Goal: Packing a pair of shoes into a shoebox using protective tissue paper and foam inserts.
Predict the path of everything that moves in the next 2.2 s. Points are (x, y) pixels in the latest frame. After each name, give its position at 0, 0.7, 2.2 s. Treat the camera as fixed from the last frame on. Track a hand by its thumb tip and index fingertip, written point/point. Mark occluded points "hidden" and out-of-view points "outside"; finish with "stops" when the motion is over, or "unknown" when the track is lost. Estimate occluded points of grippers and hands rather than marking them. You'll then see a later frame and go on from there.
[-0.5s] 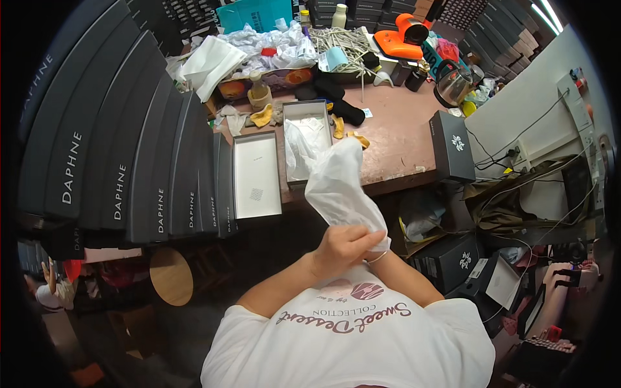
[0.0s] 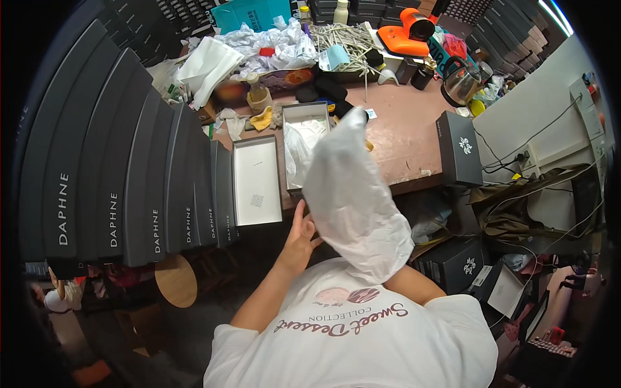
shoe wrapped in a white protective bag: (328, 169) (319, 135) hidden
dark gray shoebox lid with white interior: (257, 180) (257, 180) (307, 161)
left hand: (314, 226)/(313, 206) (308, 136)/(313, 135) (276, 205)/(282, 196)

